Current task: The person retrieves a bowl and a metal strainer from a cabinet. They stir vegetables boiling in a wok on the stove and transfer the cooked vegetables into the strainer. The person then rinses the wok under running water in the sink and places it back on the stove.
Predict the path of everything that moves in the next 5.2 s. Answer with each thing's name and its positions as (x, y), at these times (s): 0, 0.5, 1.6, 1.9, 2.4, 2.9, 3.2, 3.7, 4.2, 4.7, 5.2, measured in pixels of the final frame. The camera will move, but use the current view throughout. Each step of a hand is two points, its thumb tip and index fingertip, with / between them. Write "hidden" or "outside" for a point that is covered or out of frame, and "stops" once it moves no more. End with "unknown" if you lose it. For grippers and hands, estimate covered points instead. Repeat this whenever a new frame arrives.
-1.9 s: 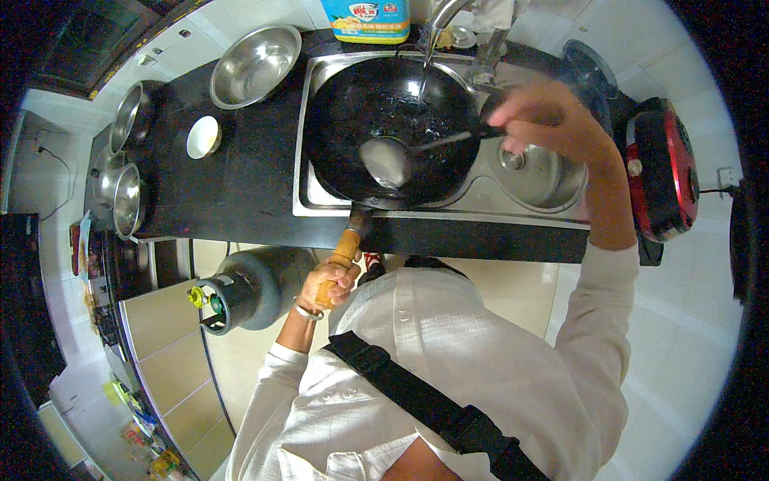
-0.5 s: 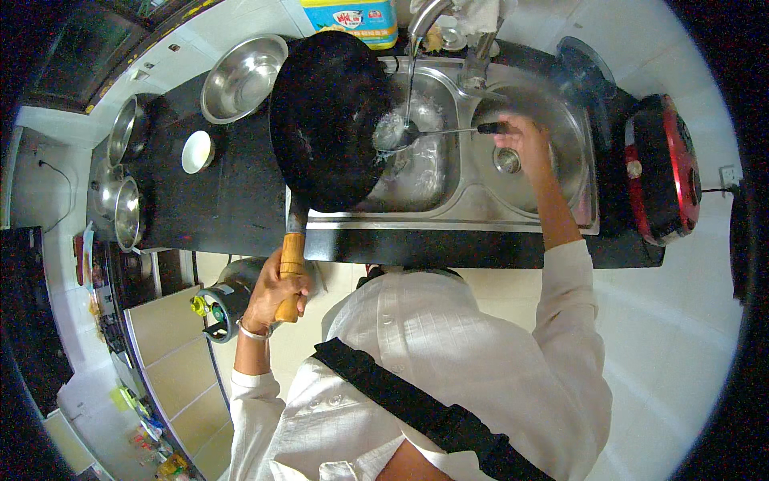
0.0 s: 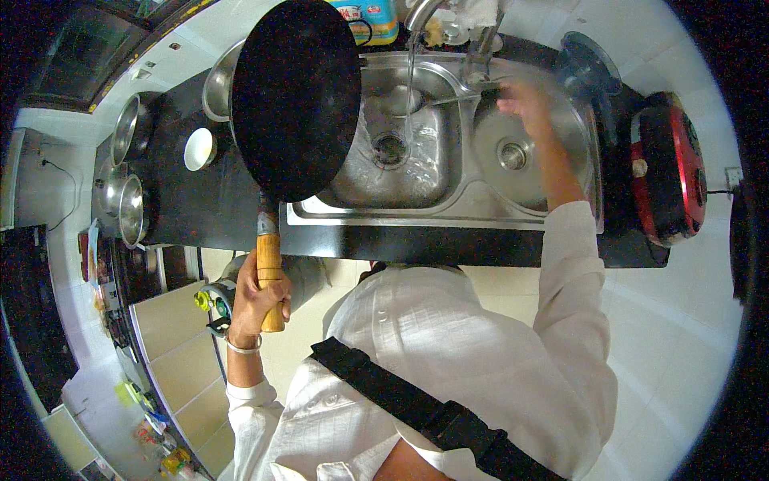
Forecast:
black wok with wooden handle: (296, 103) (290, 110) (280, 128) (275, 138) (269, 152) (274, 152) (275, 152) (270, 168) (259, 214) (250, 252) (269, 297)
metal spatula: (442, 101) (450, 103) (475, 138) (465, 149) (459, 168) (460, 172) (456, 164) (423, 152) (289, 246) (262, 301) (309, 324)
left hand: (288, 282)/(277, 258) (291, 295)/(275, 271) (296, 320)/(279, 288) (289, 326)/(275, 295) (288, 333)/(275, 302) (290, 330)/(279, 302) (291, 330)/(282, 302) (288, 336)/(282, 307) (270, 370)/(280, 343) (291, 415)/(298, 386) (325, 426)/(332, 401)
right hand: (515, 81)/(503, 84) (505, 87)/(500, 88) (515, 185)/(512, 170) (505, 203)/(502, 187) (500, 225)/(497, 210) (502, 232)/(500, 218) (497, 242)/(491, 228) (476, 264)/(466, 257) (397, 313)/(391, 302) (319, 331)/(310, 321) (325, 371)/(340, 357)

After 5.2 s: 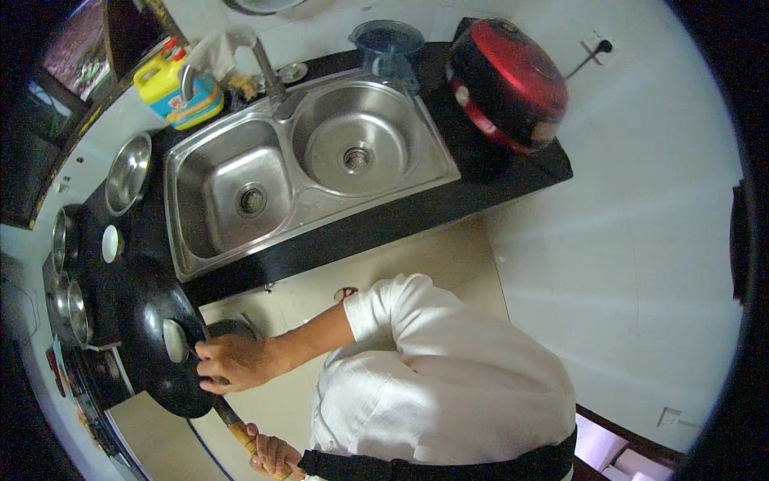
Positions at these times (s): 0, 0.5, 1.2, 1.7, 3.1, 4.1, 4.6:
black wok with wooden handle: (166, 339) (222, 382) (289, 410) (314, 415) outside outside (122, 470)
metal spatula: (184, 346) (241, 398) (324, 423) (356, 425) outside outside (130, 478)
left hand: (251, 455)/(248, 428) outside/(320, 472) outside/(400, 472) outside/(421, 464) outside outside outside
right hand: (210, 388)/(219, 375) (289, 459)/(295, 447) (389, 454)/(385, 453) (417, 439)/(406, 445) (338, 404)/(325, 415) (188, 453)/(189, 456) (162, 444)/(163, 446)

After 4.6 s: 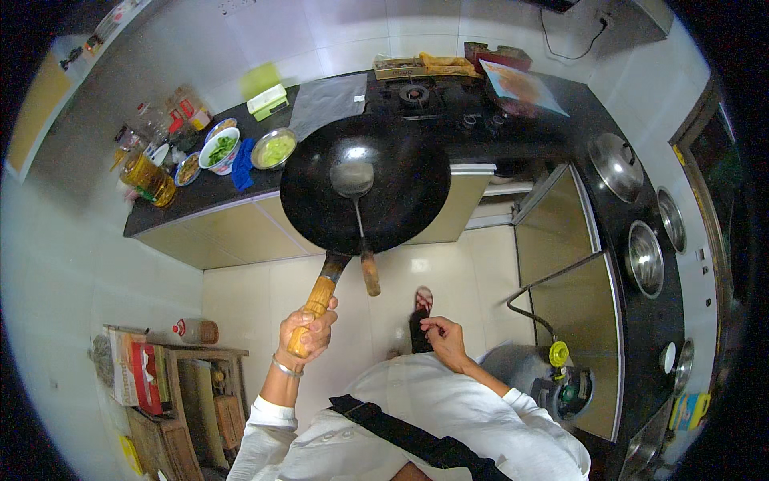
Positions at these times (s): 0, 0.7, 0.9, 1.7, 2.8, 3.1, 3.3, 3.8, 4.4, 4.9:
black wok with wooden handle: (365, 186) (405, 79) (410, 80) stops
metal spatula: (358, 216) (405, 89) (409, 86) (408, 84) (403, 86) stops
round black stove knob: (470, 121) (470, 121) (470, 121) (470, 121) (470, 121) (470, 121) (470, 121) (476, 128) (482, 135) hidden
left hand: (307, 313)/(331, 303) (361, 118)/(378, 121) (364, 108)/(380, 112) (355, 96)/(372, 101) (346, 94)/(366, 103) (340, 93)/(372, 108) (344, 117)/(370, 129) (338, 147)/(356, 154) (349, 153)/(365, 155) (337, 149)/(354, 153)
right hand: (431, 326)/(422, 322) (439, 198)/(432, 196) (437, 197)/(431, 194) (431, 194)/(427, 190) (433, 192)/(429, 189) (445, 163)/(441, 162) (461, 138)/(461, 140) (469, 128)/(483, 127) (482, 139)/(481, 133) (437, 100)/(443, 102)

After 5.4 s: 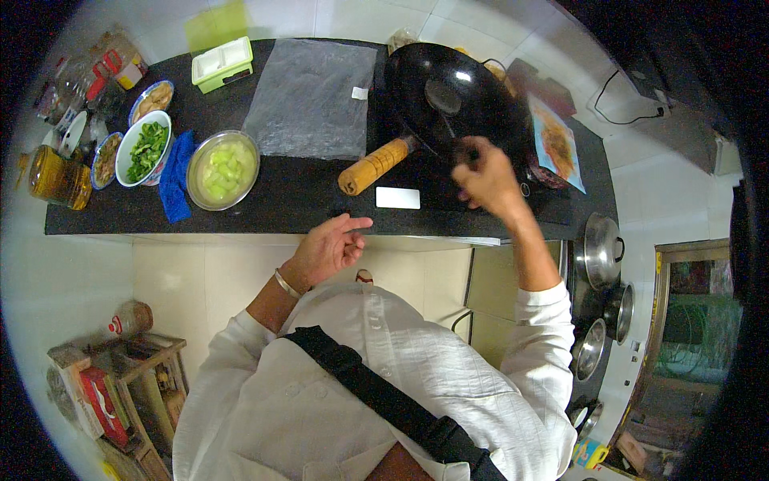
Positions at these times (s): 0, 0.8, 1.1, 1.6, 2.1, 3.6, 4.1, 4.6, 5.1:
metal spatula: (449, 124) (502, 159) (467, 120) (484, 100) (552, 251) (508, 332) (362, 264) (312, 136) (315, 121)
left hand: (344, 214)/(369, 225) (347, 222)/(369, 232) (352, 231)/(367, 233) (353, 241)/(366, 238) (374, 274)/(383, 280) (445, 360)/(444, 365) (357, 337)/(362, 340) (239, 334)/(247, 331) (210, 304)/(217, 297)
right hand: (459, 167)/(468, 147) (567, 169)/(568, 169) (499, 156)/(512, 156) (506, 147)/(513, 151) (548, 319)/(547, 320) (499, 386)/(503, 381) (405, 329)/(407, 330) (313, 184)/(314, 194) (312, 163)/(315, 180)

